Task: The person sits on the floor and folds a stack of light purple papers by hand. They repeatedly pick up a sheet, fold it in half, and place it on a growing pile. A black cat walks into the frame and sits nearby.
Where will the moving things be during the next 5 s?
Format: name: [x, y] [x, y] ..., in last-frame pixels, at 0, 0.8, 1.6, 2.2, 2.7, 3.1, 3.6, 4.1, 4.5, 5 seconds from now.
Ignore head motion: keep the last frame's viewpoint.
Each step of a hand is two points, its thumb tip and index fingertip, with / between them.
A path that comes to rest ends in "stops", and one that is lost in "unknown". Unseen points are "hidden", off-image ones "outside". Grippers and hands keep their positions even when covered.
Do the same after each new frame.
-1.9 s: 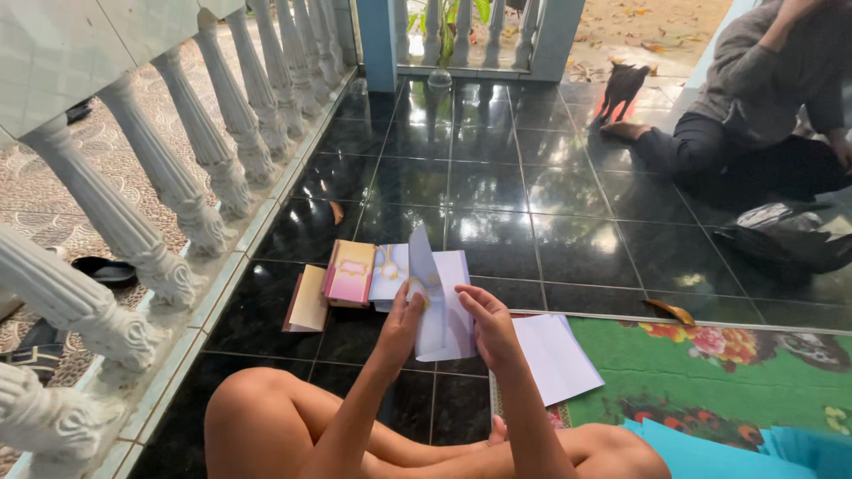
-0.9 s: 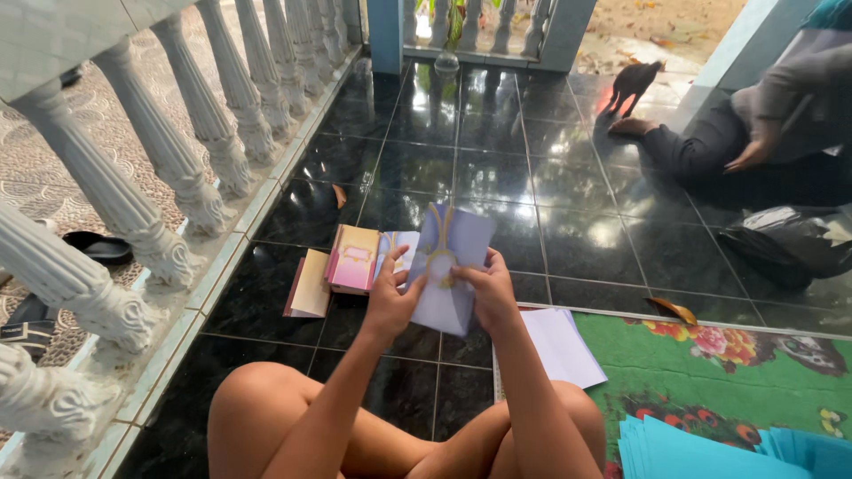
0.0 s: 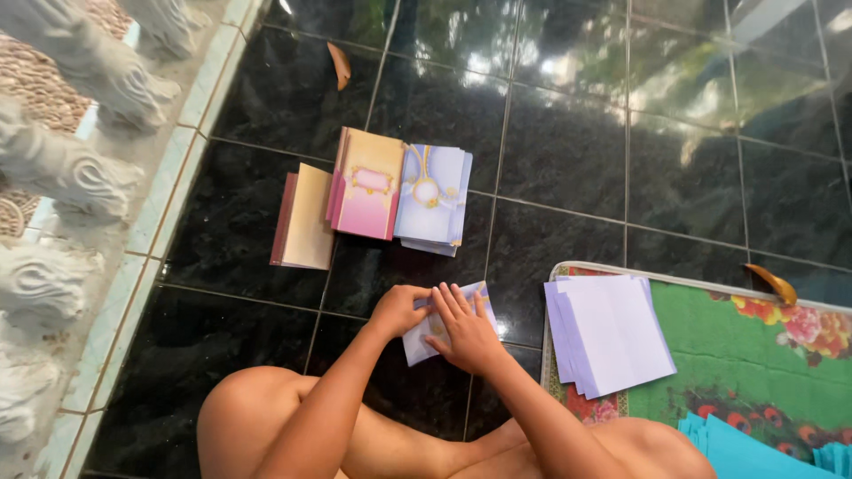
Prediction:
light purple card with gold ornament: [449, 323] [444, 315] [445, 321] [441, 319] [445, 320] [443, 319] [443, 317] [442, 315] [443, 315] [446, 300]
left hand: [432, 309]/[438, 293] [439, 325]/[450, 292] [424, 331]/[410, 292] [438, 331]/[418, 288] [448, 334]/[440, 285] [438, 327]/[420, 289] [447, 328]/[435, 283] [422, 317]/[408, 280] [428, 317]/[409, 281] [424, 300]/[419, 292]
right hand: [426, 341]/[434, 292] [433, 339]/[438, 297] [438, 327]/[454, 288] [452, 313]/[480, 282] [453, 316]/[480, 284] [446, 313]/[458, 281] [451, 313]/[482, 283] [419, 317]/[432, 280] [455, 308]/[485, 281] [502, 284]/[514, 271]

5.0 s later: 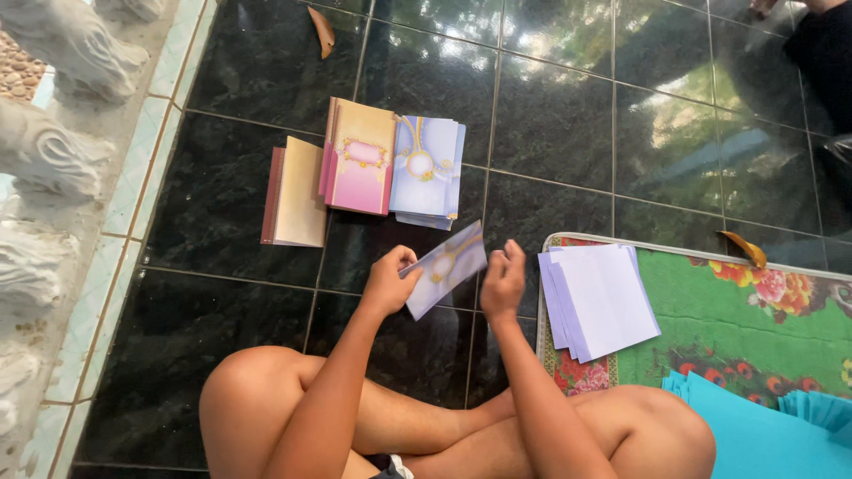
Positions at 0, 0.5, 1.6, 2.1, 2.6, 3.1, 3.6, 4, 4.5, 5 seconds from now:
light purple card with gold ornament: [445, 269] [448, 207] [424, 162] stops
light purple card with gold ornament: [603, 299] [603, 299] [603, 299] [603, 299] [594, 300] [497, 283] [460, 297] [436, 297] stops
left hand: [421, 270]/[416, 262] [410, 232]/[400, 233] [407, 231]/[392, 225] [426, 242]/[417, 236] [419, 282]/[413, 271] [446, 300]/[429, 283] [444, 309]/[442, 293] [413, 287]/[416, 268] [417, 291]/[419, 271] [429, 313]/[404, 274]
right hand: [498, 254]/[509, 240] [442, 244]/[455, 232] [436, 196]/[449, 185] [518, 242]/[556, 221] [529, 311]/[564, 298] [514, 264]/[506, 260] [474, 281]/[485, 268] [463, 288]/[476, 263] [443, 294]/[469, 261] [442, 290]/[475, 263]

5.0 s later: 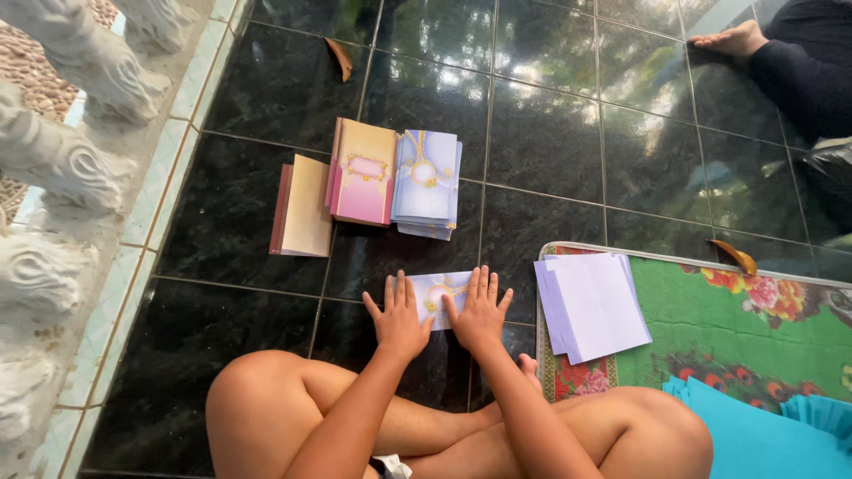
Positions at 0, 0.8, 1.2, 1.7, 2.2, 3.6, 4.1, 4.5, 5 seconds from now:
light purple card with gold ornament: [441, 299] [445, 300] [442, 299] [445, 300] [443, 301] [443, 302] [452, 312] [454, 258] [451, 223]
left hand: [432, 319]/[408, 282] [434, 324]/[415, 281] [422, 320]/[402, 282] [423, 320]/[402, 284] [433, 317]/[418, 282] [422, 312]/[408, 277] [428, 313]/[429, 301] [428, 280]/[424, 275] [403, 261]/[420, 265]
right hand: [444, 297]/[476, 271] [452, 295]/[467, 267] [451, 292]/[468, 265] [457, 290]/[480, 266] [453, 295]/[479, 270] [453, 299]/[478, 273] [478, 277]/[490, 260] [445, 302]/[456, 289] [458, 263]/[463, 255]

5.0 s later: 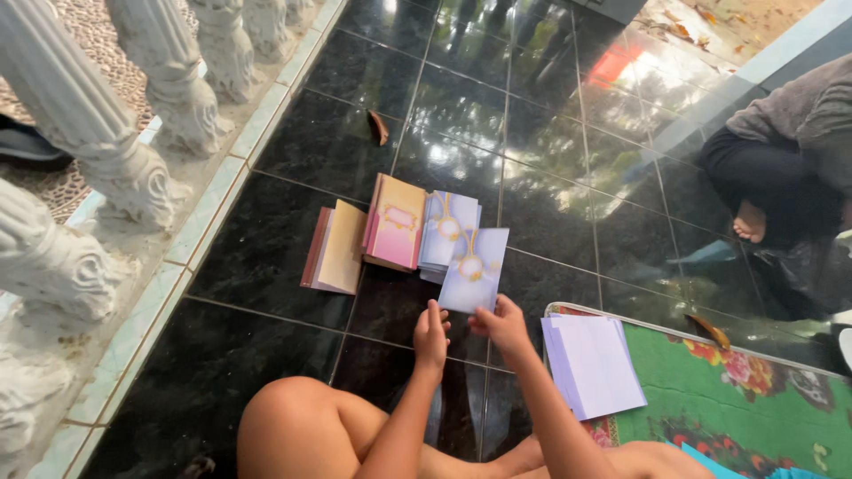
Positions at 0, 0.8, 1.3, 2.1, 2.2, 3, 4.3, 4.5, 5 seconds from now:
light purple card with gold ornament: [474, 270] [446, 230] [453, 229] stops
light purple card with gold ornament: [596, 365] [596, 365] [596, 365] [508, 329] [489, 330] [455, 362] [451, 347] [446, 350] [451, 326]
left hand: [431, 299]/[441, 308] [453, 304]/[451, 305] [459, 319]/[453, 319] [467, 349]/[449, 340] [465, 343]/[444, 336] [430, 351]/[429, 339] [436, 371]/[418, 336] [444, 367]/[417, 333] [432, 339]/[428, 327]
right hand: [476, 308]/[481, 302] [451, 267]/[472, 256] [528, 338]/[579, 322] [526, 311]/[517, 310] [519, 307]/[508, 302] [457, 361]/[452, 327] [436, 356]/[434, 328] [464, 341]/[476, 315] [476, 320]/[494, 311]

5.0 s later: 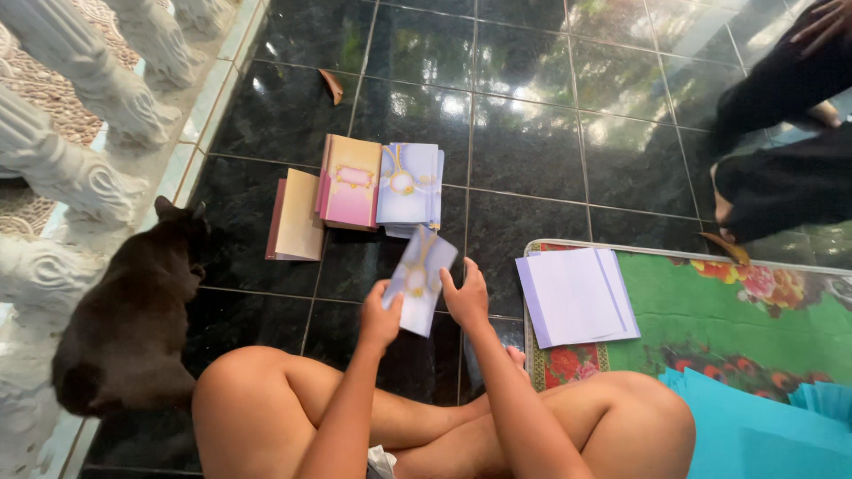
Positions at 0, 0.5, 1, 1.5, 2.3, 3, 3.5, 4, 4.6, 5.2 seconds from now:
light purple card with gold ornament: [419, 279] [424, 220] [402, 185] [394, 183] [405, 180] stops
light purple card with gold ornament: [572, 295] [572, 295] [572, 295] [572, 295] [554, 286] [530, 277] [430, 293] [414, 321] [419, 307] [424, 305]
left hand: [400, 295]/[395, 283] [377, 272]/[382, 269] [388, 273]/[393, 272] [393, 277]/[396, 274] [426, 241]/[414, 220] [428, 259]/[424, 238] [412, 281]/[415, 276] [411, 294]/[413, 291] [413, 324]/[386, 296] [414, 331]/[388, 291]
right hand: [442, 270]/[465, 259] [428, 265]/[432, 256] [415, 210]/[431, 206] [489, 259]/[521, 244] [498, 266]/[535, 264] [495, 250]/[493, 262] [456, 257]/[465, 255] [413, 315]/[414, 281] [431, 302]/[453, 271] [448, 295]/[459, 267]

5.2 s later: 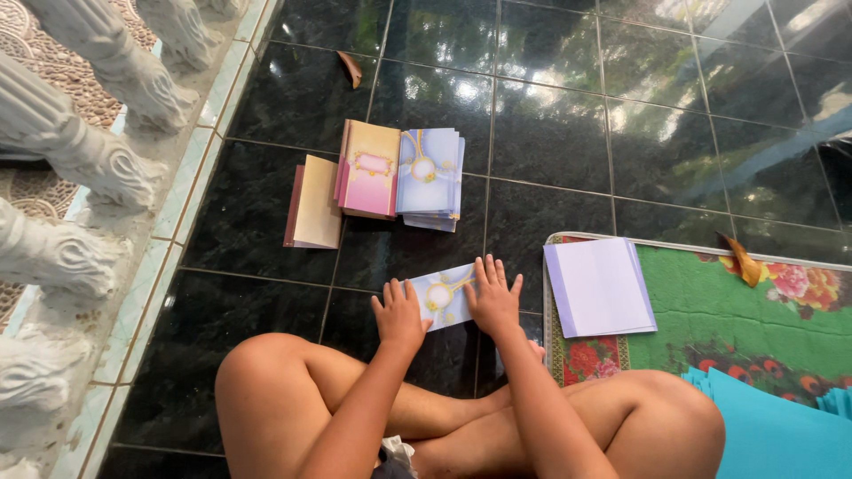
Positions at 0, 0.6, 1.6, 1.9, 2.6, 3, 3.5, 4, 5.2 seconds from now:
light purple card with gold ornament: [441, 297] [433, 234] [423, 172] stops
light purple card with gold ornament: [599, 287] [599, 287] [599, 287] [599, 287] [571, 281] [477, 273] [468, 300] [443, 301] [436, 247]
left hand: [430, 323]/[405, 282] [415, 263]/[412, 254] [406, 257]/[403, 255] [425, 271]/[423, 269] [437, 299]/[434, 290] [426, 276]/[429, 280] [419, 295]/[419, 301] [417, 297]/[400, 270] [423, 275]/[418, 264]
right hand: [466, 287]/[477, 259] [453, 262]/[457, 255] [462, 197]/[462, 200] [524, 248]/[559, 242] [559, 247]/[552, 261] [493, 256]/[495, 255] [438, 298]/[426, 274] [465, 289]/[477, 262] [438, 284]/[447, 271]

